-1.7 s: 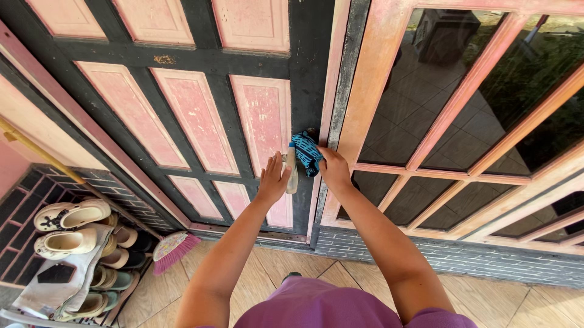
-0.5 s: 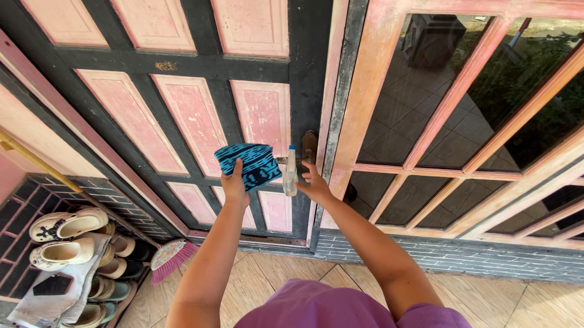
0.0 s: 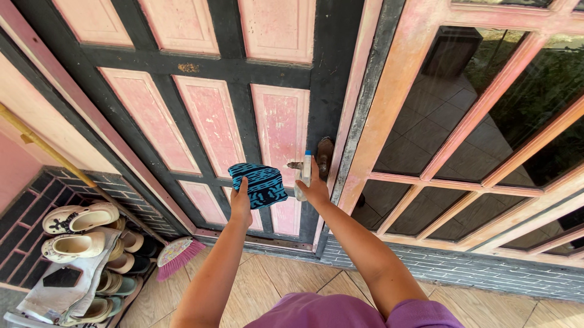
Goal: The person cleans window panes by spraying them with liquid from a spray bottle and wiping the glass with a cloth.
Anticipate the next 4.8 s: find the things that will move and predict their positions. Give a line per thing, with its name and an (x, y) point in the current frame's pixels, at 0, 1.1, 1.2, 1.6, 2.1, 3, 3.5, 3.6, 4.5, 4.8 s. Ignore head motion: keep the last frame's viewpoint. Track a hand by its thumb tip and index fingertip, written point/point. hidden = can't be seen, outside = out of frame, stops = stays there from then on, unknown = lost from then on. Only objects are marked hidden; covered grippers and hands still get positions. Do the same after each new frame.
blue and black patterned cloth: (259, 184) (255, 184) (254, 185) (257, 186) (255, 193) (283, 187) (352, 189) (369, 192) (393, 191) (373, 175)
clear spray bottle with white and blue head: (304, 178) (305, 179) (304, 179) (301, 179) (304, 180) (340, 200) (427, 219) (446, 222) (488, 230) (485, 202)
left hand: (243, 177)/(246, 176) (242, 178)/(244, 175) (242, 176)/(244, 174) (242, 176)/(247, 175) (238, 185)/(244, 183) (264, 177)/(271, 175) (337, 174)/(342, 171) (354, 177)/(358, 173) (374, 189)/(376, 180) (361, 179)/(360, 166)
right hand: (297, 182)/(315, 156) (302, 185)/(317, 155) (304, 185)/(319, 156) (302, 184)/(316, 156) (301, 181)/(312, 157) (344, 191)/(352, 174) (426, 203)/(431, 188) (446, 206)/(451, 192) (481, 215)/(477, 200) (477, 188)/(476, 168)

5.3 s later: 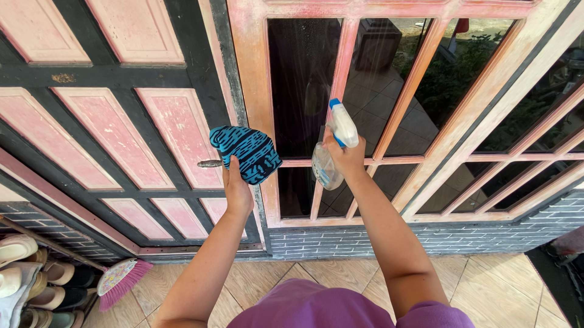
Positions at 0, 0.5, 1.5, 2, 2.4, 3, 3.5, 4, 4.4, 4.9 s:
blue and black patterned cloth: (247, 153) (255, 166) (292, 160) (228, 194) (188, 207) (212, 189) (293, 161) (292, 152) stops
clear spray bottle with white and blue head: (333, 149) (326, 187) (352, 164) (284, 190) (214, 175) (218, 159) stops
left hand: (231, 157)/(236, 146) (242, 166)/(247, 156) (277, 160)/(283, 151) (211, 196)/(216, 189) (171, 207)/(176, 199) (192, 187)/(201, 180) (267, 171)/(263, 157) (273, 158)/(272, 137) (279, 153)/(276, 151) (268, 124)/(265, 104)
right hand: (328, 134)/(327, 127) (319, 173)/(323, 164) (342, 155)/(349, 139) (277, 179)/(278, 166) (221, 168)/(229, 157) (238, 177)/(243, 166) (303, 167)/(310, 161) (298, 158)/(299, 148) (300, 161)/(299, 149) (282, 168)/(288, 151)

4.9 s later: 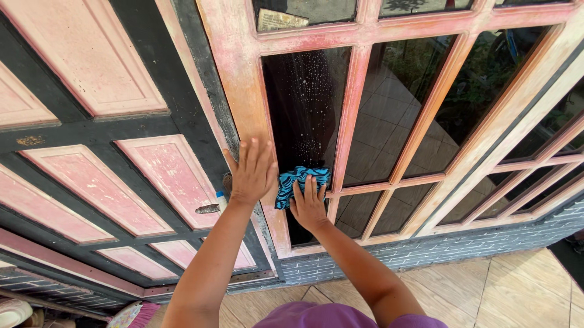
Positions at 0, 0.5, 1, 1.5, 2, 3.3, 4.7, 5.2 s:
blue and black patterned cloth: (300, 185) (302, 172) (299, 117) (295, 89) (317, 83) (316, 97) (314, 88) (308, 159)
left hand: (274, 162)/(268, 141) (275, 158)/(267, 134) (280, 160)/(267, 133) (276, 123)/(253, 90) (278, 124)/(253, 90) (295, 111)/(302, 102) (298, 137)/(299, 103) (294, 170)/(295, 155)
right hand: (291, 200)/(296, 182) (296, 179)/(300, 162) (300, 118)/(306, 94) (278, 87)/(272, 69) (326, 79)/(315, 57) (322, 108)/(325, 79) (326, 98)/(323, 69) (312, 175)/(312, 148)

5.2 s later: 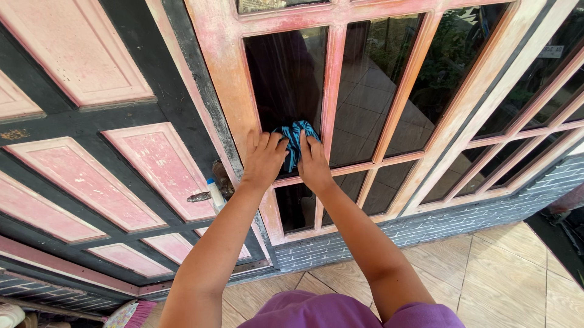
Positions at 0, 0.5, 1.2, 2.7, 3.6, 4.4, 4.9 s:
blue and black patterned cloth: (298, 142) (300, 135) (291, 88) (291, 71) (297, 165) (284, 70) (277, 63)
left hand: (286, 153)/(285, 139) (278, 159)/(280, 136) (265, 131)/(271, 101) (270, 112)/(270, 85) (277, 185)/(285, 162) (254, 124)/(245, 93) (246, 134)/(242, 97)
right hand: (303, 158)/(302, 131) (302, 154)/(299, 133) (291, 103)/(278, 82) (293, 101)/(282, 69) (288, 184)/(283, 168) (284, 91)/(271, 63) (271, 87)/(262, 52)

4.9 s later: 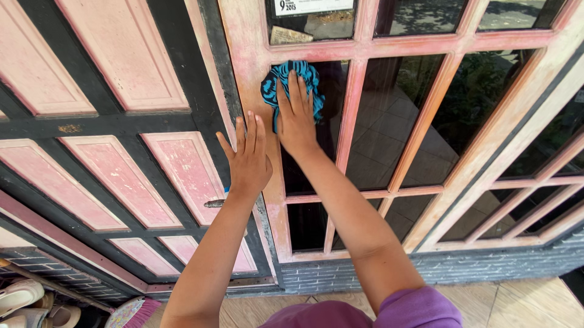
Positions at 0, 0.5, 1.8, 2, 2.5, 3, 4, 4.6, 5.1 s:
blue and black patterned cloth: (291, 90) (301, 112) (318, 128) (315, 96) (315, 110) (315, 89) (311, 88) (320, 173) (304, 204)
left hand: (257, 151)/(256, 117) (256, 168)/(258, 137) (258, 186)/(261, 155) (269, 168)/(269, 139) (272, 172)/(274, 139) (266, 151)/(264, 122) (265, 148)/(261, 118) (266, 197)/(270, 170) (259, 221)/(266, 194)
right hand: (284, 110)/(279, 80) (298, 134)/(293, 107) (323, 148)/(317, 125) (317, 117)/(315, 88) (311, 126)/(306, 97) (311, 98)/(322, 70) (306, 96)/(296, 70) (316, 181)/(310, 162) (296, 203)/(294, 193)

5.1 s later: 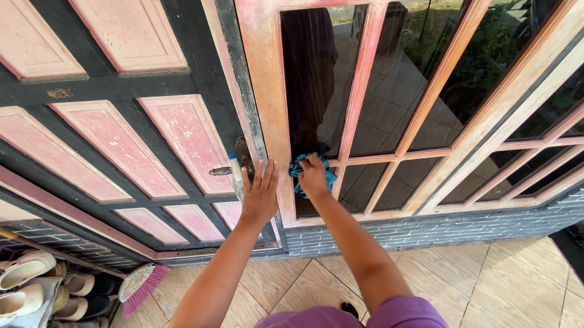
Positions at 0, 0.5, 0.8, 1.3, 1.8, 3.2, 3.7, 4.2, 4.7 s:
blue and black patterned cloth: (311, 173) (326, 169) (345, 132) (321, 47) (306, 136) (293, 57) (309, 166) (300, 51) (325, 44)
left hand: (269, 191)/(275, 163) (289, 174)/(295, 146) (293, 153)/(297, 119) (268, 136)/(268, 98) (271, 166)/(272, 135) (263, 139)/(260, 103) (277, 167)/(279, 139) (266, 137)/(264, 99) (280, 128)/(282, 89)
right hand: (303, 173)/(301, 163) (316, 168)/(312, 161) (337, 131)/(331, 120) (309, 53)/(302, 35) (297, 143)/(292, 129) (289, 67)/(286, 45) (304, 170)/(295, 164) (294, 54)/(294, 29) (326, 53)/(327, 25)

